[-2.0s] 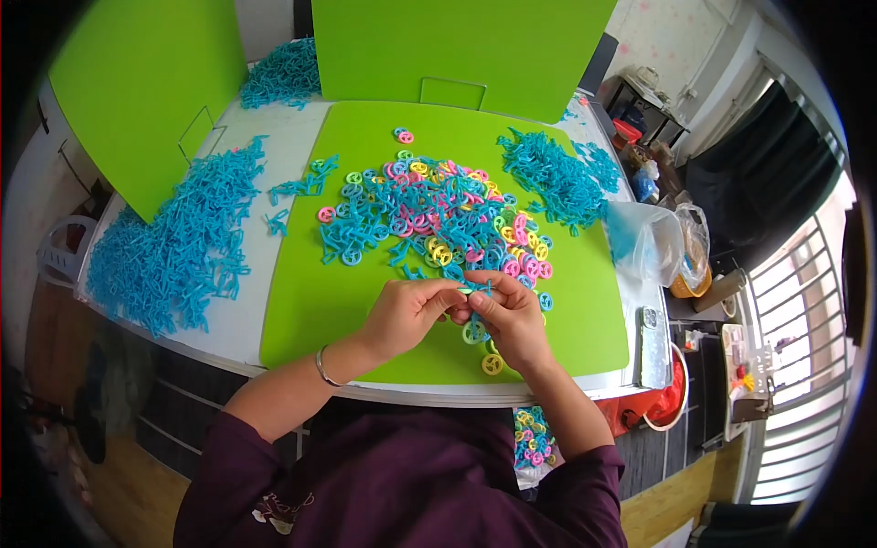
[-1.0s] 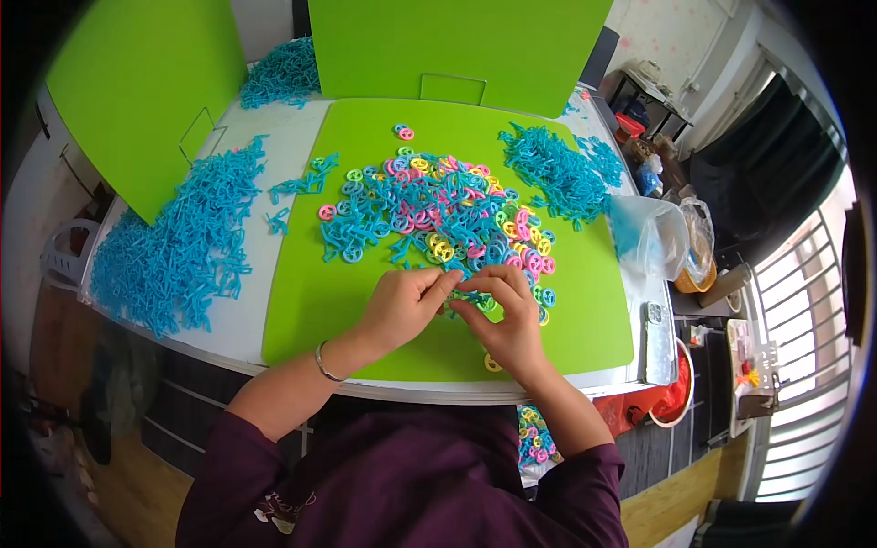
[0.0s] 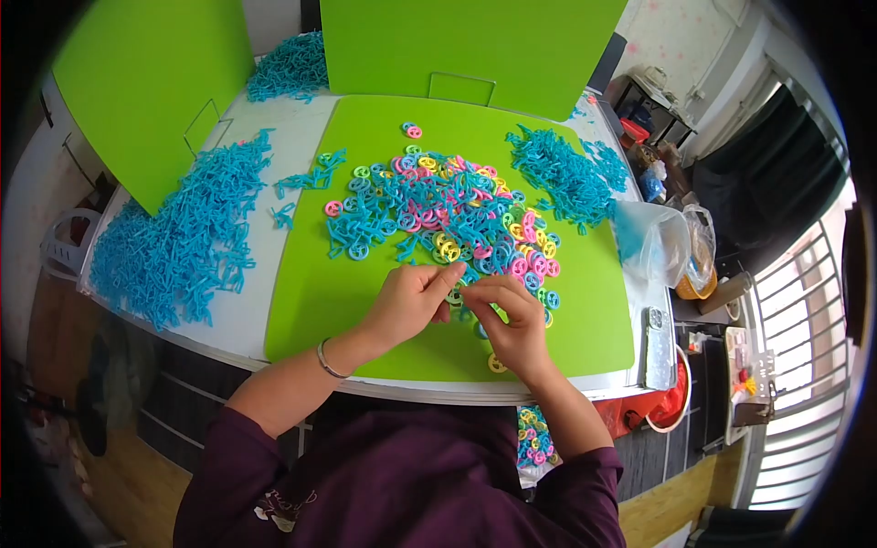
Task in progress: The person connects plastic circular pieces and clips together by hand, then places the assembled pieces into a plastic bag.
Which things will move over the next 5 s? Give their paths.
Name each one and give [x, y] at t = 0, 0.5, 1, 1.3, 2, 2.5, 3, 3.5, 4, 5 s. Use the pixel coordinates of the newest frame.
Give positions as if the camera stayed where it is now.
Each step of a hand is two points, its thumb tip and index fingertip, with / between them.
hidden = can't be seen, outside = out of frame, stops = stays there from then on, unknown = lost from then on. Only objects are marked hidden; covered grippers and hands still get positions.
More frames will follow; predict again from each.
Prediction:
teal clip with green wheels: [459, 300] [497, 325] hidden hidden hidden hidden hidden hidden hidden hidden
blue plastic wheel: hidden [407, 301] [428, 300] [410, 232] [441, 255] [443, 260] [446, 259] [447, 264] [449, 267] [485, 302]
teal plastic clip: hidden hidden hidden hidden [462, 261] [457, 274] [466, 271] [464, 273] [461, 276] [494, 278]
left hand: [461, 269]/[449, 302] [435, 265]/[413, 266] [435, 320]/[428, 293] [419, 249]/[414, 222] [429, 248]/[441, 243] [435, 251]/[443, 245] [435, 251]/[440, 250] [438, 257]/[443, 255] [439, 262]/[445, 261] [351, 261]/[347, 248]
right hand: [471, 304]/[469, 290] [503, 306]/[498, 290] [563, 388]/[562, 360] [448, 279]/[449, 262] [465, 268]/[468, 252] [453, 279]/[454, 261] [467, 267]/[458, 255] [458, 275]/[452, 259] [452, 285]/[455, 266] [502, 270]/[493, 261]

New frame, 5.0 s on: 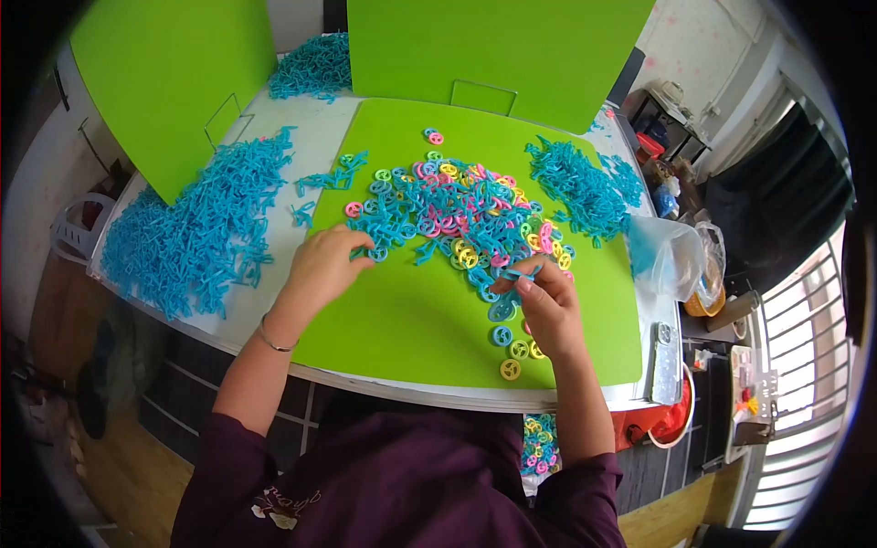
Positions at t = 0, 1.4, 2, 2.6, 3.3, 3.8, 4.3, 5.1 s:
blue plastic wheel: [503, 310] [485, 328] [482, 319] [480, 319] [476, 320] [469, 317] [462, 313] [456, 315]
teal plastic clip: [513, 286] [482, 303] [481, 297] [479, 298] [476, 299] [476, 282] [469, 293] [464, 299]
blue plastic wheel: [377, 252] [480, 288] [467, 275] [466, 278] [464, 276] [459, 273] [459, 277] [459, 287]
left hand: [371, 263]/[367, 249] [465, 294]/[470, 291] [457, 278]/[454, 270] [460, 280]/[458, 280] [458, 281]/[455, 279] [454, 275]/[453, 271] [454, 278]/[450, 280] [450, 278]/[455, 275]
right hand: [521, 279]/[512, 270] [483, 284]/[470, 281] [488, 279]/[471, 270] [483, 283]/[468, 273] [484, 282]/[469, 270] [479, 290]/[480, 268] [478, 292]/[480, 283] [480, 295]/[471, 282]

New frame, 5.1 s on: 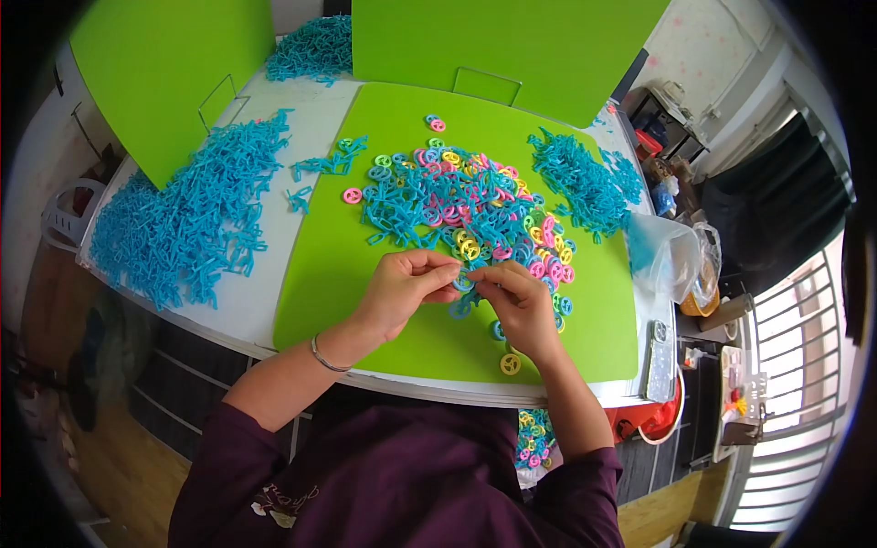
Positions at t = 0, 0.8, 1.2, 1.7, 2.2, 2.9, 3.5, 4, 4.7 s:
blue plastic wheel: [459, 308] [469, 312] [601, 376] hidden hidden hidden hidden hidden hidden
teal plastic clip: [467, 292] [481, 293] [593, 356] hidden hidden hidden hidden hidden hidden
blue plastic wheel: [463, 279] [479, 268] [582, 336] hidden hidden hidden hidden hidden hidden
white plastic bag of assembled pieces: [534, 445] [534, 445] [534, 445] [534, 445] [536, 444] [568, 446] [579, 435] [551, 437] [551, 437]
left hand: [453, 270]/[458, 267] [438, 247]/[445, 243] [452, 274]/[454, 261] [513, 466]/[535, 459] [530, 418]/[532, 401] [520, 411]/[520, 394] [519, 463]/[516, 438] [550, 493]/[559, 484] unknown
right hand: [484, 289]/[475, 275] [495, 277]/[494, 266] [596, 339]/[579, 332] [579, 443]/[595, 427] [548, 467]/[559, 465] [596, 484]/[629, 473] [629, 440]/[652, 427] [616, 430]/[624, 417] [522, 269]/[537, 251]

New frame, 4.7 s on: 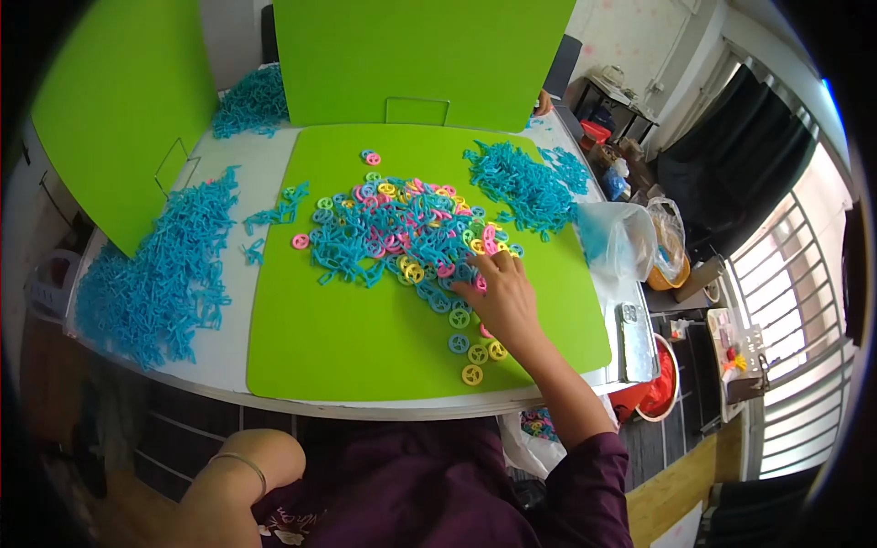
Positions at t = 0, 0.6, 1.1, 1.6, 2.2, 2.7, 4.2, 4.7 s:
blue plastic wheel: [440, 303] [440, 303] [435, 305] [436, 321] [434, 329] [436, 330] [457, 371] [443, 364]
teal plastic clip: hidden hidden [477, 306] [457, 328] [448, 335] [446, 336] [459, 350] [450, 340]
right hand: [465, 283]/[476, 262] [477, 283]/[483, 250] [467, 314]/[471, 297] [456, 331]/[451, 317] [435, 343]/[434, 324] [436, 348]/[434, 321] [460, 323]/[454, 320] [451, 324]/[446, 315]

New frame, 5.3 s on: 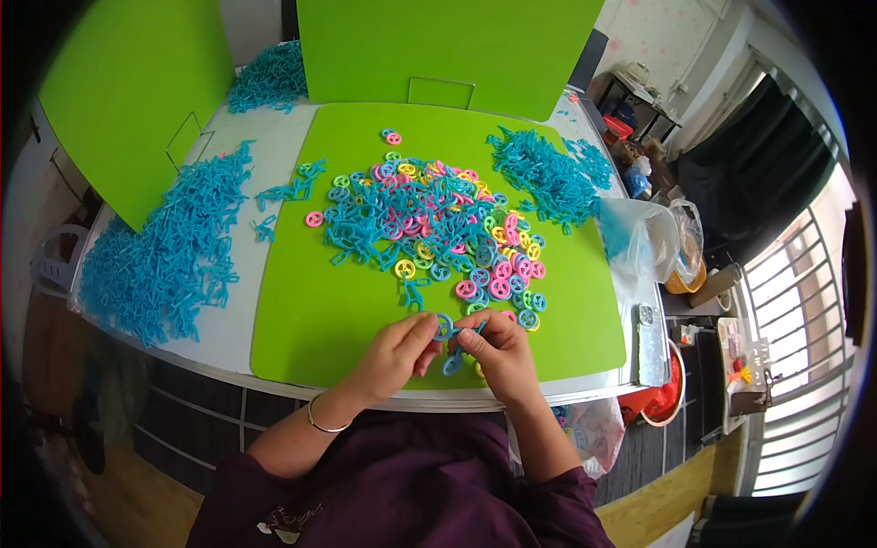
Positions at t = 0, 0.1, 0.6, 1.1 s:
teal plastic clip: [465, 340] [461, 339] [445, 348] [452, 349]

